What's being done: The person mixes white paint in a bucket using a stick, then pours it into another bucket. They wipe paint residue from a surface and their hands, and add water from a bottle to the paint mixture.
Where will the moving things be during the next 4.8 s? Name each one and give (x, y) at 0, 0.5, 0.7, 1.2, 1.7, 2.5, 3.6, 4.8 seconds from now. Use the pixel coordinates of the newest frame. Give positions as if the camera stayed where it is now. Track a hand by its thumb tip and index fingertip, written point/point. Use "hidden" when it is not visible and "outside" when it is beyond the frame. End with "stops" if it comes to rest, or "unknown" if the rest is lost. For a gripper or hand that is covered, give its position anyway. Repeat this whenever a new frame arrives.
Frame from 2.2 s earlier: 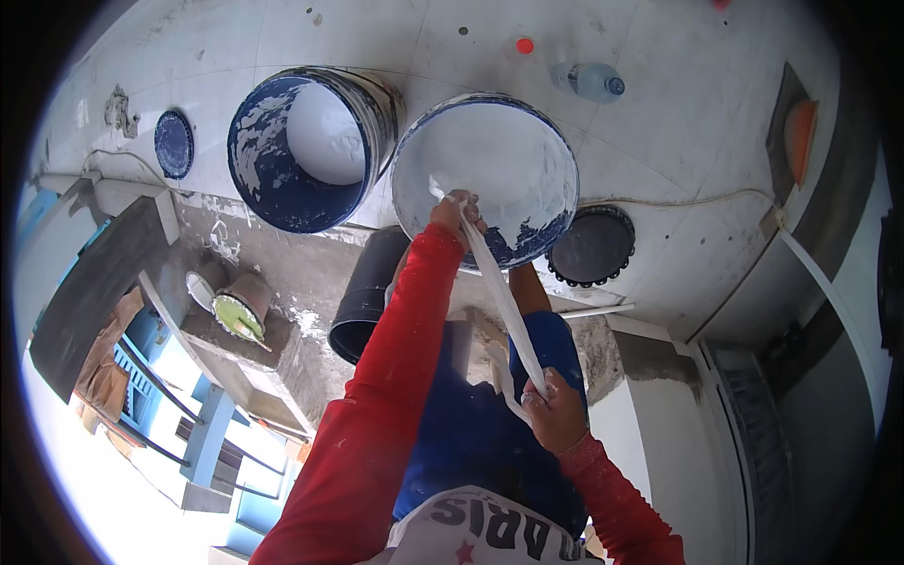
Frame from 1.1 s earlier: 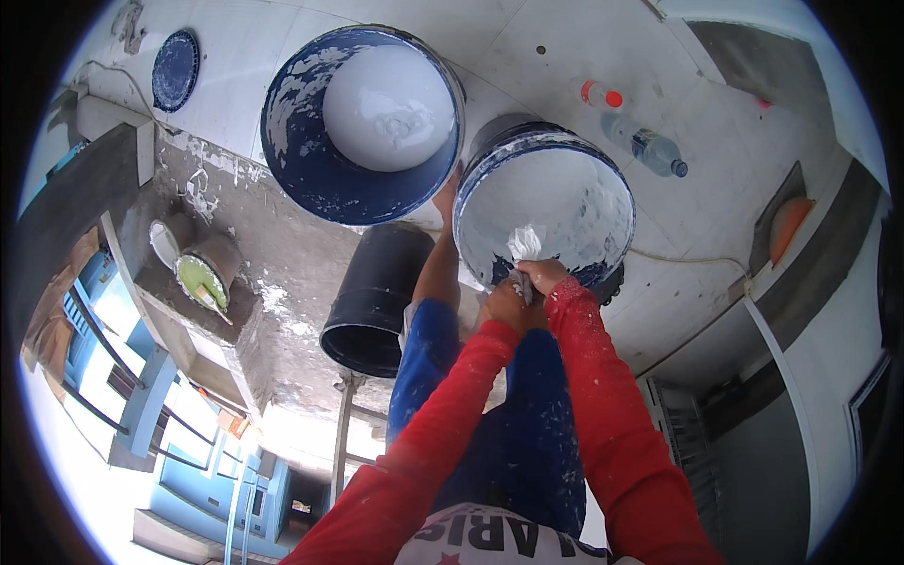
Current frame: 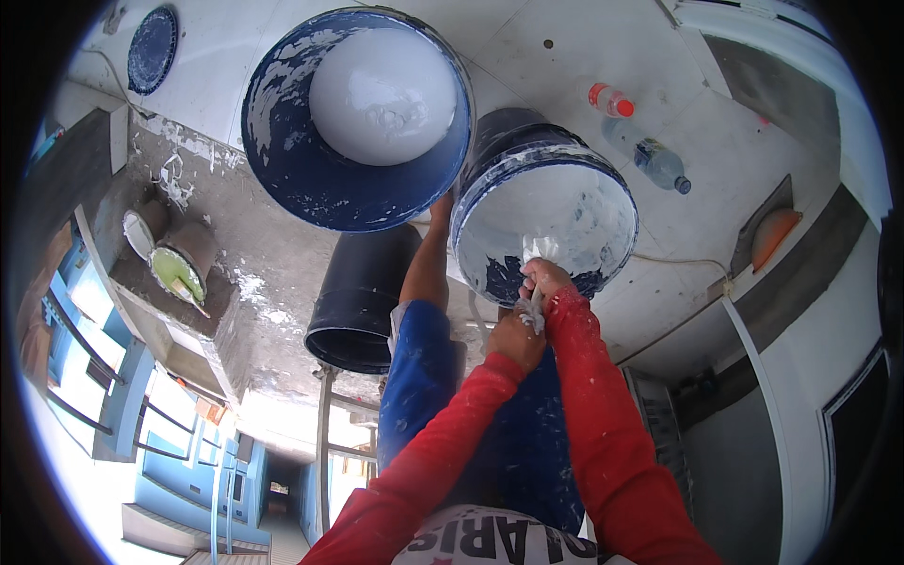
paint-covered white plastic bag: (535, 299) (534, 302) (535, 304) (530, 292) (525, 296) (512, 295) (490, 306) (487, 311)
left hand: (539, 320)/(527, 313) (539, 327)/(525, 315) (539, 327)/(527, 318) (533, 312)/(527, 309) (530, 322)/(522, 313) (520, 328)/(511, 307) (487, 339)/(494, 312) (485, 344)/(491, 323)
right hand: (526, 263)/(529, 267) (524, 260)/(531, 268) (523, 259)/(533, 269) (531, 249)/(525, 259) (528, 259)/(527, 260) (512, 260)/(514, 262) (480, 245)/(484, 242) (486, 253)/(491, 254)

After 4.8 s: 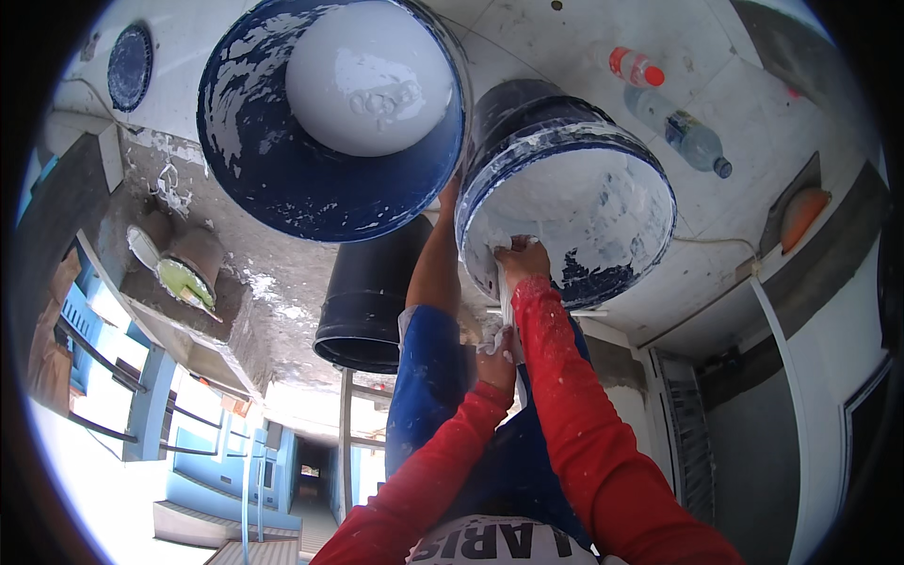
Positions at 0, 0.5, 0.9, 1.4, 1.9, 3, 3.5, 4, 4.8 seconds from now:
paint-covered white plastic bag: (504, 311) (501, 315) (503, 313) (506, 308) (489, 308) (470, 357) (536, 359) (641, 445) (647, 537)
left hand: (502, 347)/(509, 323) (509, 324)/(512, 317) (507, 321)/(514, 324) (513, 320)/(518, 323) (493, 331)/(499, 336) (460, 334)/(484, 330) (463, 254)/(481, 251) (518, 258)/(557, 267) (656, 535)/(649, 533)
right hand: (501, 245)/(507, 245) (499, 242)/(506, 234) (503, 246)/(506, 237) (499, 241)/(504, 236) (499, 232)/(504, 231) (542, 277)/(541, 270) (627, 424)/(632, 411) (674, 530)/(684, 507) outside/(657, 546)

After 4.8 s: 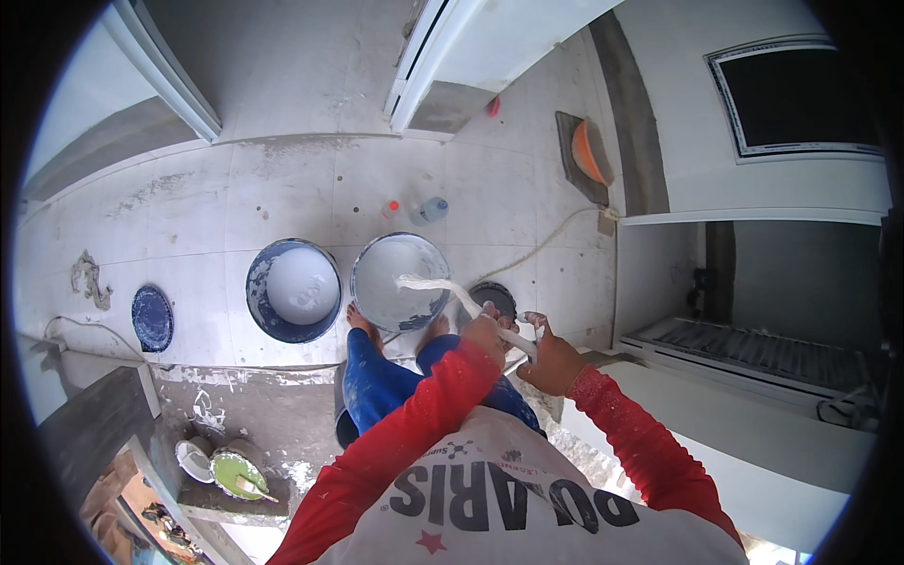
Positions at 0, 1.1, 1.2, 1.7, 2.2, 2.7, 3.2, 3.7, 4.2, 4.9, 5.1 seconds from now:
paint-covered white plastic bag: (469, 302) (496, 340) (505, 346) (514, 352) (513, 370) (469, 358) (429, 343) (424, 344) (426, 351) (398, 357) (412, 343)
left hand: (493, 305)/(498, 313) (447, 285)/(450, 295) (448, 285)/(448, 293) (421, 270)/(418, 281) (405, 288)/(405, 296) (424, 305)/(440, 309) (431, 347)/(438, 344) (426, 345)/(433, 347) (440, 363)/(442, 362) (405, 357)/(410, 352) (416, 348)/(420, 345)
right hand: (518, 363)/(528, 317) (573, 436)/(564, 419) (584, 434)/(573, 420) (628, 445)/(620, 434) (648, 459)/(643, 448) (581, 385)/(579, 367) (425, 327)/(431, 321) (415, 327)/(421, 326) (412, 321)/(419, 319) (409, 281)/(413, 268) (424, 289)/(423, 278)

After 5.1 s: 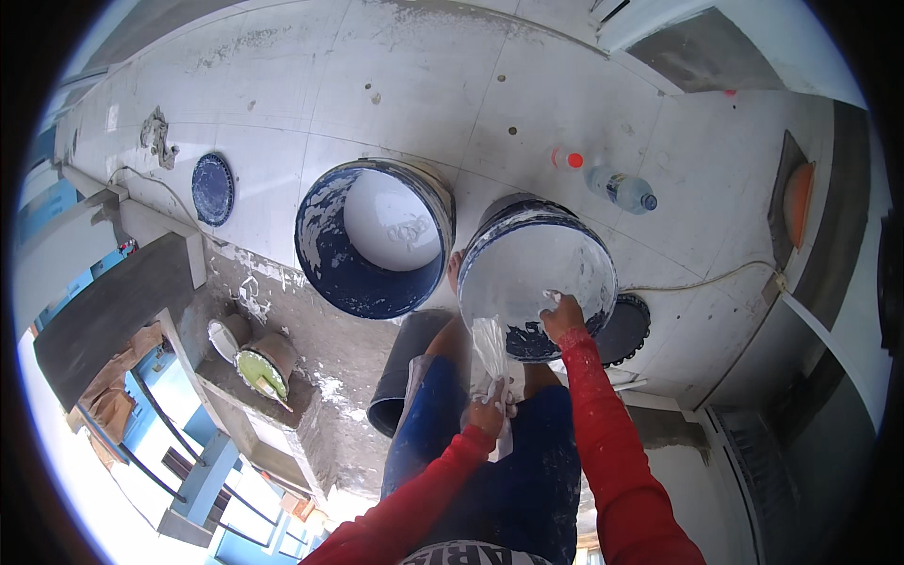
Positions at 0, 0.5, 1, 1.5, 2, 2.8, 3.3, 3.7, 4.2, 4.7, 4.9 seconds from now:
paint-covered white plastic bag: (493, 374) (488, 478) outside outside outside (285, 552) (259, 545) (223, 557) (135, 538) hidden hidden
left hand: (495, 387)/(503, 381) outside/(462, 556) outside outside outside (289, 562)/(287, 557) (275, 561)/(272, 555) outside/(221, 564) (285, 556)/(286, 554) (318, 541)/(321, 539) (314, 532)/(318, 530)
right hand: (541, 305)/(547, 288) (566, 390)/(554, 379) outside outside (323, 564)/(327, 556) (269, 538)/(269, 534) (252, 536)/(243, 526) (225, 553)/(221, 549) (144, 536)/(136, 532) (236, 515)/(230, 503) (224, 515)/(215, 505)

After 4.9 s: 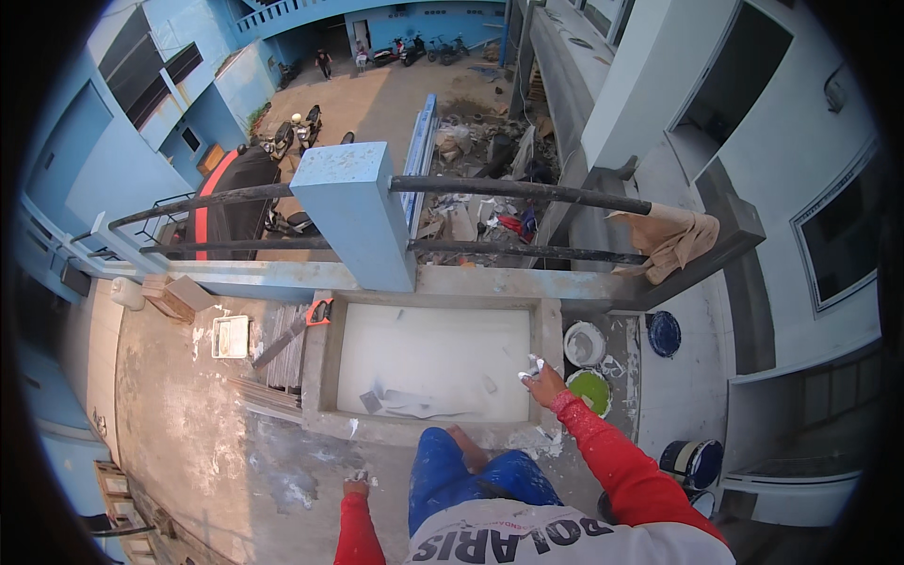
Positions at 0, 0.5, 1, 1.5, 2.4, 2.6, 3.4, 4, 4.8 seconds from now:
left hand: (364, 471)/(361, 472) (341, 469)/(334, 470) (403, 473)/(397, 463) (440, 420)/(434, 400) (448, 407)/(446, 392) (453, 413)/(454, 397) (452, 409)/(451, 393) (462, 387)/(461, 389) (453, 401)/(452, 396)
right hand: (521, 377)/(531, 358) (503, 427)/(510, 424) (487, 443)/(494, 442) (477, 416)/(482, 415) (445, 391)/(447, 390) (457, 391)/(458, 395) (453, 395)/(449, 396) (460, 390)/(457, 391) (446, 407)/(455, 395)

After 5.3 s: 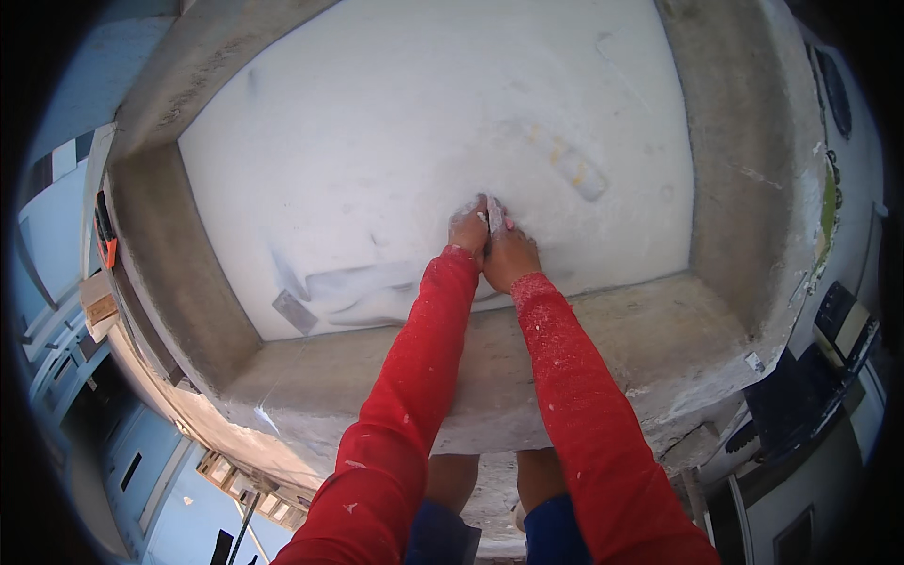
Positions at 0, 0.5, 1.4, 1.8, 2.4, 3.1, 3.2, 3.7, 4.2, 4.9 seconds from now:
dark gray square sheet: (294, 312) (294, 312) (294, 312) (292, 319) (326, 328) (432, 508) (390, 506) hidden hidden hidden
left hand: (499, 211)/(494, 207) (444, 175)/(459, 188) (467, 204)/(478, 199) (284, 297)/(275, 286) (324, 365)/(322, 360) (385, 465)/(379, 456) (377, 468)/(375, 461) (363, 469)/(362, 461) (366, 464)/(370, 466) (422, 377)/(423, 378)
right hand: (485, 250)/(497, 222) (512, 209)/(514, 211) (471, 222)/(477, 217) (547, 214)/(559, 210) (421, 286)/(415, 273) (429, 434)/(425, 416) (394, 446)/(392, 429) (457, 82)/(467, 69) (503, 360)/(510, 336) (495, 356)/(507, 336)

